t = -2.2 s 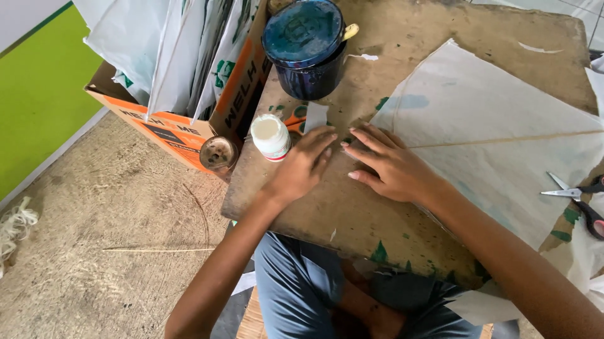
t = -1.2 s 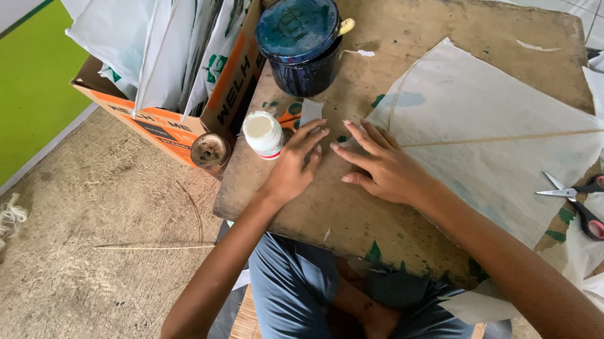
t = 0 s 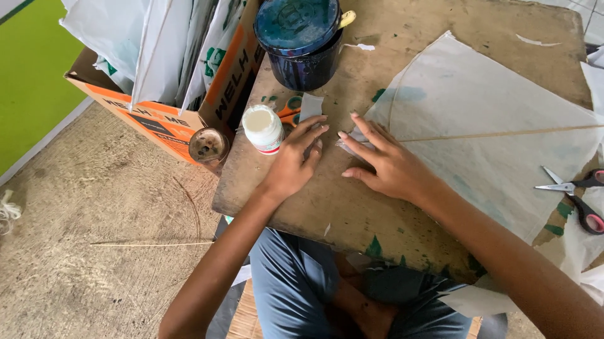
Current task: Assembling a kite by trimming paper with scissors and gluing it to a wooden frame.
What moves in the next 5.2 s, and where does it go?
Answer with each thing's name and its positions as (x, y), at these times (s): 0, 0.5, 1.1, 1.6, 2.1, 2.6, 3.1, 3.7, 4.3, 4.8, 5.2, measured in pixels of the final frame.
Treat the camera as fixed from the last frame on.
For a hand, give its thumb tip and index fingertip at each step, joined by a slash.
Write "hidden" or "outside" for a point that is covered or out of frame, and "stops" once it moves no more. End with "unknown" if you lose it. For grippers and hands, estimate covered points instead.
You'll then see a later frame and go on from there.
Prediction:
left hand: (317, 142)/(330, 123) (318, 143)/(329, 125) (344, 149)/(345, 139) (345, 142)/(343, 135) (342, 137)/(341, 131) (338, 145)/(342, 139) (341, 147)/(344, 139) (342, 144)/(341, 135) (343, 142)/(344, 141) (342, 148)/(343, 147) (350, 159)/(342, 157)
right hand: (344, 173)/(339, 136) (344, 169)/(339, 128) (357, 156)/(362, 109) (354, 158)/(361, 114) (356, 157)/(363, 113) (358, 157)/(361, 114) (360, 156)/(360, 117) (370, 148)/(366, 109) (368, 148)/(359, 123) (364, 150)/(352, 124) (365, 148)/(359, 118)

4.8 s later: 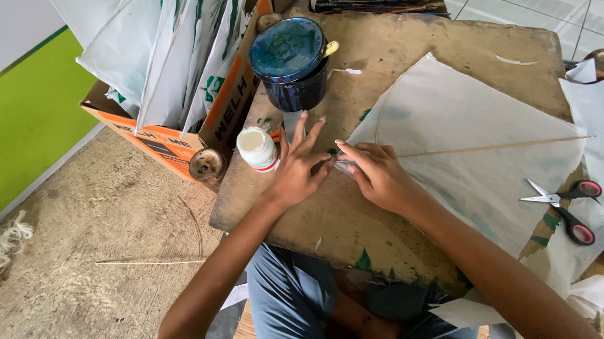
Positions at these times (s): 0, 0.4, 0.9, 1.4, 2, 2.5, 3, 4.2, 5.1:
white paper kite with wooden frame: (462, 150) (462, 149) (462, 150) (461, 150) (460, 150) (459, 150) (459, 151) (456, 168) (460, 155)
left hand: (331, 164)/(331, 164) (338, 175)/(331, 173) (328, 164)/(329, 159) (326, 165)/(329, 158) (325, 155)/(327, 151) (322, 154)/(328, 143) (329, 164)/(330, 163) (330, 156)/(332, 149) (326, 159)/(330, 147)
right hand: (351, 166)/(338, 142) (352, 164)/(344, 137) (347, 165)/(343, 135) (352, 164)/(346, 130) (355, 163)/(348, 131) (355, 163)/(347, 131) (355, 163)/(349, 131) (387, 153)/(383, 120) (387, 146)/(388, 119)

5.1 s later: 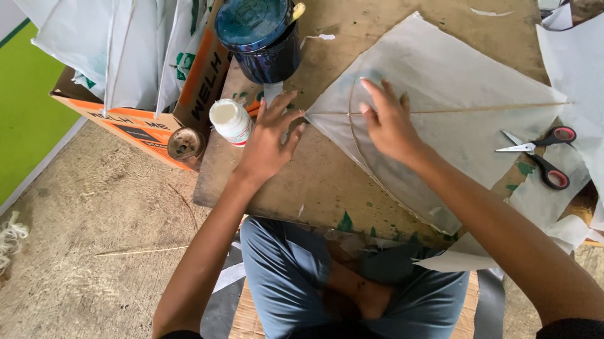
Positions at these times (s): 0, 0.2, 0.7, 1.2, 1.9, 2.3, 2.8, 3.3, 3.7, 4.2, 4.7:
left hand: (303, 125)/(306, 113) (298, 128)/(306, 117) (298, 133)/(303, 116) (294, 133)/(302, 115) (297, 138)/(302, 117) (305, 123)/(303, 113) (298, 124)/(309, 100) (305, 131)/(309, 106) (308, 123)/(309, 115) (307, 118)/(306, 108) (305, 117)/(309, 95)
right hand: (365, 109)/(364, 81) (348, 127)/(341, 97) (318, 152)/(312, 118) (314, 149)/(313, 122) (336, 171)/(332, 140) (359, 169)/(349, 130) (370, 172)/(353, 131) (362, 180)/(350, 135) (346, 170)/(337, 128) (320, 136)/(323, 99) (327, 130)/(323, 97)

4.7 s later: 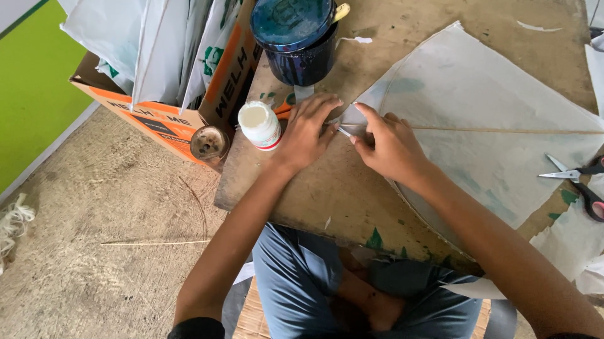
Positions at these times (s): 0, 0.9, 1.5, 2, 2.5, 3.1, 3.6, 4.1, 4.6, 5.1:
white glue bottle with red label: (260, 126) (260, 126) (260, 126) (260, 126) (260, 126) (260, 126) (260, 126) (263, 125) (278, 123) (331, 157)
left hand: (336, 125)/(344, 103) (351, 128)/(346, 102) (352, 125)/(349, 104) (353, 130)/(348, 104) (343, 121)/(347, 99) (341, 125)/(347, 104) (335, 122)/(346, 95) (261, 127)/(271, 113) (234, 107)/(244, 94) (307, 146)/(324, 147)
right hand: (358, 140)/(357, 106) (364, 138)/(358, 106) (363, 136)/(360, 103) (363, 138)/(362, 104) (366, 133)/(362, 104) (363, 135)/(363, 103) (364, 130)/(363, 101) (313, 141)/(299, 98) (282, 172)/(270, 145) (338, 217)/(329, 185)

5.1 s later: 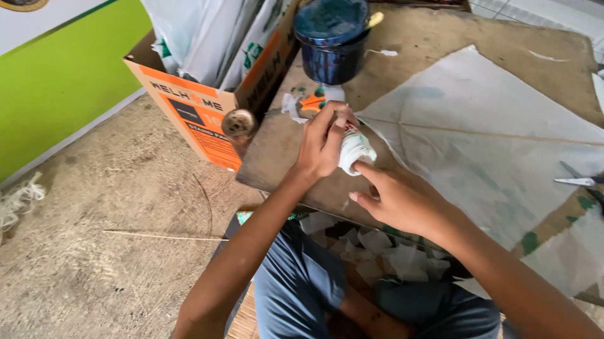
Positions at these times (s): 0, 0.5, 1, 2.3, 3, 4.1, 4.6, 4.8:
white glue bottle with red label: (353, 147) (416, 182) (461, 170) (399, 156) (386, 135) (366, 122) (357, 119) (357, 119)
left hand: (339, 116)/(354, 120) (429, 161)/(431, 161) (474, 138)/(483, 143) (394, 124)/(409, 129) (379, 123)/(390, 111) (349, 88)/(363, 94) (319, 89)/(318, 73) (377, 138)/(363, 74)
right hand: (359, 194)/(352, 166) (436, 241)/(417, 201) (477, 234)/(456, 191) (409, 220)/(401, 173) (386, 199)/(377, 155) (420, 188)/(402, 145) (406, 168)/(404, 128) (394, 175)/(399, 129)

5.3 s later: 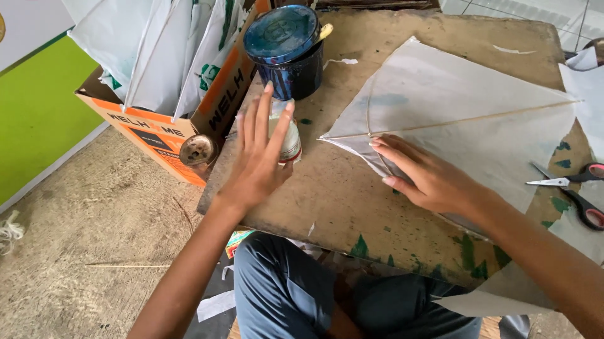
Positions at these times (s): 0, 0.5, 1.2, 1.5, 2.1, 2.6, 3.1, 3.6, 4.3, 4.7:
white paper kite with wooden frame: (448, 122) (458, 125) (455, 110) stops
left hand: (288, 161)/(291, 102) (367, 183)/(383, 161) (371, 162)/(389, 149) (369, 161)/(387, 151) (366, 165)/(383, 151) (372, 168)/(384, 148) (368, 162)/(385, 150) (367, 162)/(385, 151) (393, 167)/(383, 151) (393, 169)/(380, 150)
right hand: (385, 178)/(372, 147) (419, 210)/(398, 179) (434, 167)/(422, 147) (418, 195)/(401, 168) (411, 216)/(396, 176) (454, 220)/(430, 183) (397, 202)/(381, 162) (448, 227)/(427, 189) (435, 228)/(418, 186) (463, 241)/(448, 205)

